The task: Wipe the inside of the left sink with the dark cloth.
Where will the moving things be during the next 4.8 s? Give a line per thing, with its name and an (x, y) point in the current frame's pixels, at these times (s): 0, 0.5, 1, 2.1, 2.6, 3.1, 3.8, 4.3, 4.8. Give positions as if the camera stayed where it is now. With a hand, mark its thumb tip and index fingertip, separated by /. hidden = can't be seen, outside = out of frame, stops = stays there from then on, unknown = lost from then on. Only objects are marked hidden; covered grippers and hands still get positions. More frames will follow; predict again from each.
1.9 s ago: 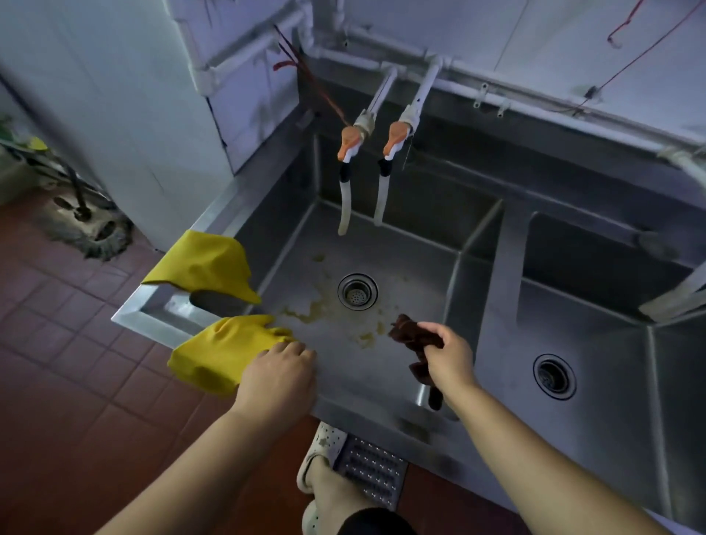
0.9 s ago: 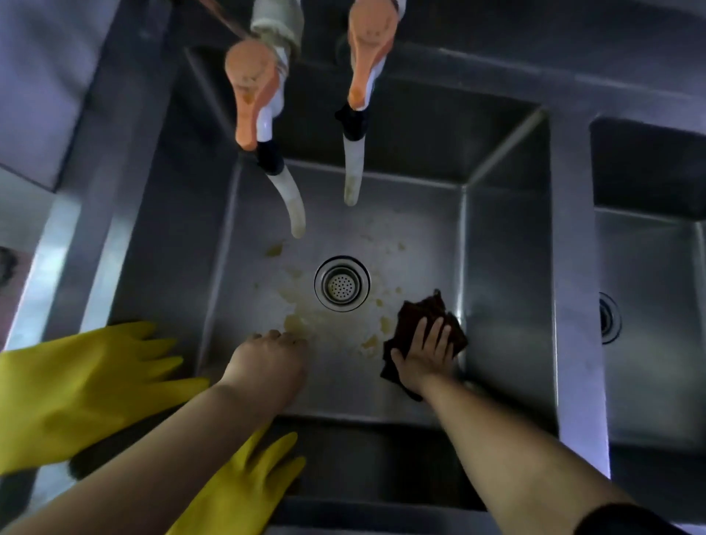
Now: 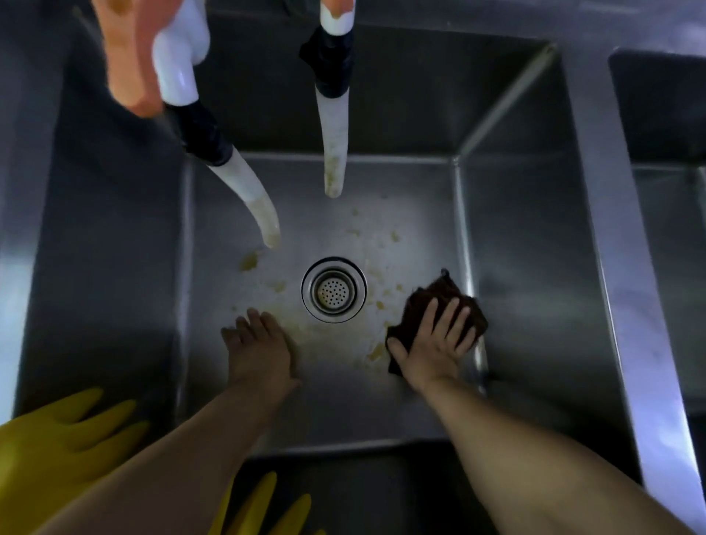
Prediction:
dark brown cloth: (436, 323) (414, 191) (394, 250) (349, 196) (356, 210) (356, 188) (299, 188) (264, 189) (256, 242)
left hand: (299, 376)/(260, 308) (304, 373)/(259, 307) (304, 375)/(260, 307) (300, 374)/(258, 306) (302, 377)/(261, 308) (295, 375)/(256, 308) (292, 375)/(254, 307) (286, 362)/(253, 307) (289, 379)/(253, 307)
right hand: (390, 338)/(436, 300) (382, 215)/(399, 172) (364, 284)/(372, 238) (324, 217)/(333, 176) (340, 229)/(339, 190) (329, 191)/(359, 159) (288, 207)/(290, 167) (238, 197)/(253, 154) (242, 266)/(227, 227)

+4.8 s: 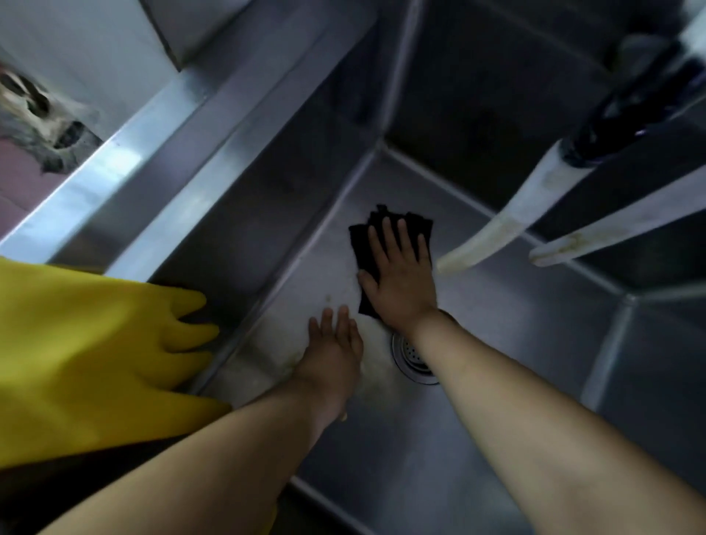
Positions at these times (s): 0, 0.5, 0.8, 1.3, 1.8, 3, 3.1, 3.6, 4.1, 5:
dark brown cloth: (389, 256) (388, 258) (392, 205) (348, 299) (358, 417) (469, 515) (482, 528) (379, 484) (519, 445) (351, 321)
left hand: (338, 406)/(349, 313) (331, 402)/(323, 330) (309, 366)/(295, 336) (294, 352)/(293, 343) (320, 389)/(323, 389) outside outside (359, 529)/(402, 526) (535, 493)/(567, 446) (376, 340)/(368, 285)
right hand: (362, 269)/(374, 228) (361, 272)/(375, 231) (362, 209)/(380, 174) (324, 327)/(328, 279) (405, 469)/(391, 422) outside outside outside outside outside

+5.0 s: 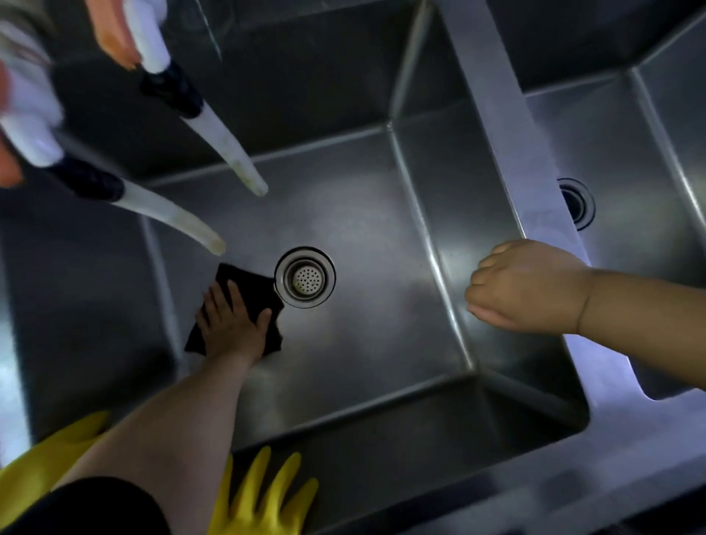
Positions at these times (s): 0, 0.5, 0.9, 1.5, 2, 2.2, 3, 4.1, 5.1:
dark brown cloth: (237, 313) (299, 336) (221, 338) (273, 384) (254, 397) (242, 382) (291, 387) (201, 255) (237, 267)
left hand: (264, 307)/(225, 282) (338, 348)/(308, 298) (250, 332)/(195, 307) (299, 362)/(264, 375) (98, 434)/(105, 425) (100, 432)/(107, 432) (118, 418)/(110, 428) (117, 413)/(110, 431) (117, 413)/(106, 433)
right hand: (473, 299)/(500, 302) (350, 318)/(346, 311) (352, 312)/(348, 304) (355, 329)/(351, 321) (266, 404)/(245, 381) (234, 408)/(212, 372) (314, 409)/(281, 403) (183, 281)/(159, 249) (227, 297)/(211, 266)

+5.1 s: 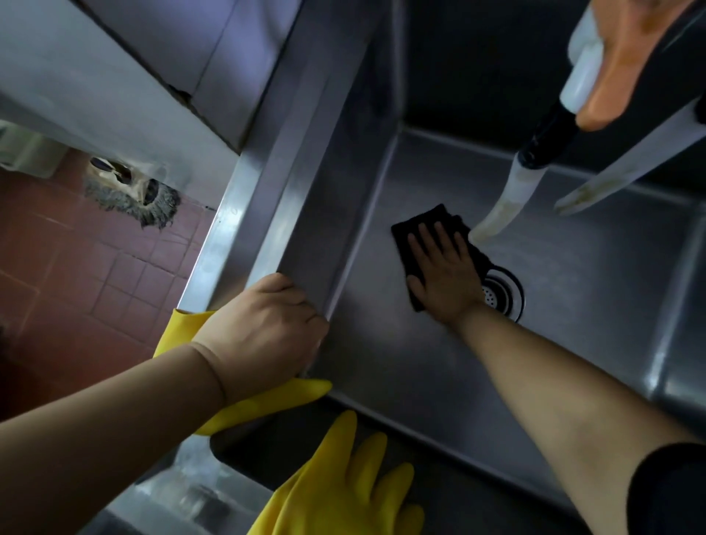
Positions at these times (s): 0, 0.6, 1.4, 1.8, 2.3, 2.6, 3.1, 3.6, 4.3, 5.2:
dark brown cloth: (438, 254) (496, 320) (508, 307) (510, 299) (512, 299) (514, 299) (516, 302) (519, 301) (583, 332) (573, 215)
left hand: (324, 329)/(305, 337) (324, 333)/(303, 343) (304, 335)/(316, 284) (422, 334)/(436, 300) (437, 308)/(472, 280) (442, 309)/(471, 282) (443, 311)/(472, 281) (444, 314)/(472, 282) (431, 337)/(426, 265) (422, 367)/(423, 272)
right hand: (412, 274)/(415, 238) (483, 328)/(487, 326) (471, 292)/(474, 299) (472, 307)/(468, 298) (481, 318)/(467, 292) (480, 314)/(474, 291) (481, 304)/(474, 299) (472, 315)/(473, 288) (538, 317)/(561, 287) (532, 216)/(542, 181)

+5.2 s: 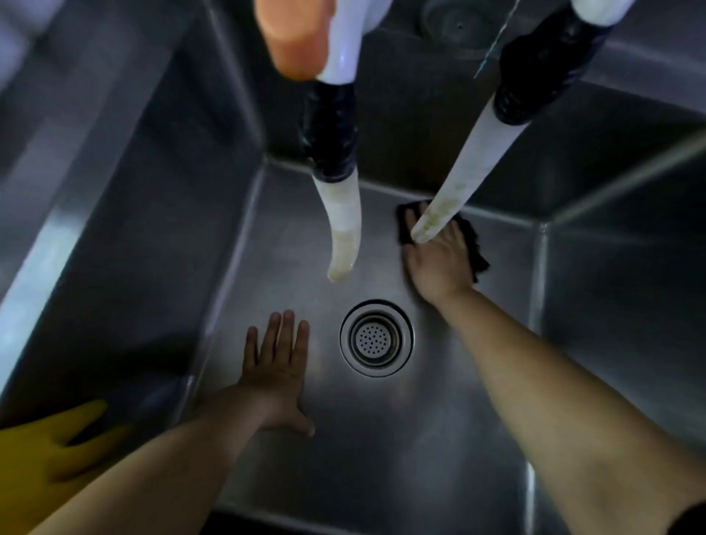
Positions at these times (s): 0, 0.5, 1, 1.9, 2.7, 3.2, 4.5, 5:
dark brown cloth: (443, 240) (411, 239) (289, 239) (436, 288) (505, 269) (421, 432) (381, 425) (281, 303)
left hand: (312, 433)/(300, 317) (307, 432)/(292, 317) (306, 431)/(294, 316) (309, 434)/(296, 317) (313, 434)/(298, 318) (315, 444)/(296, 319) (91, 490)/(107, 450) (58, 531)/(98, 490)
right hand: (408, 244)/(412, 209) (382, 221)/(410, 193) (268, 260)/(249, 233) (402, 287)/(415, 251) (475, 266)/(493, 236) (389, 473)/(388, 407) (340, 465)/(334, 405) (242, 327)/(238, 278)

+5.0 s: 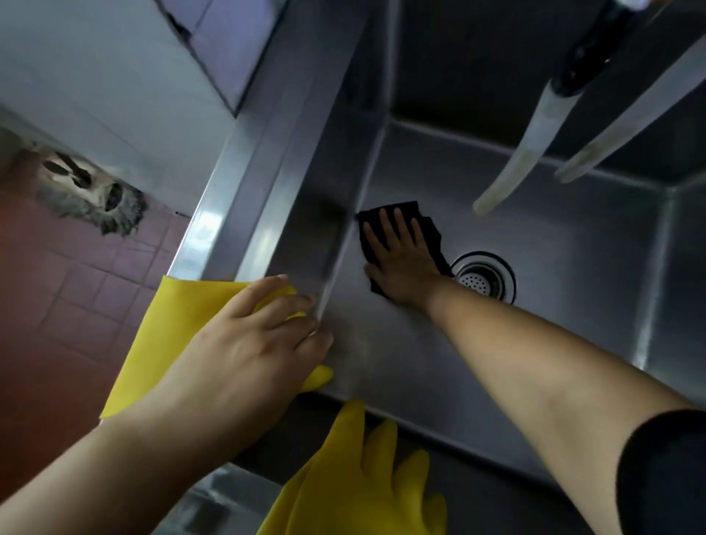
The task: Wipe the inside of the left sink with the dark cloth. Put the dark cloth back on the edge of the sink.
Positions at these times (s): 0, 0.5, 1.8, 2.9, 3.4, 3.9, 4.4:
dark brown cloth: (400, 245) (389, 351) (538, 414) (539, 514) outside hidden hidden
left hand: (308, 349)/(318, 336) (351, 357)/(361, 346) (406, 375)/(440, 366) (411, 487)/(481, 460) outside unknown
right hand: (366, 263)/(366, 221) (369, 397)/(338, 374) (476, 399)/(537, 374) (570, 516)/(490, 487) outside unknown

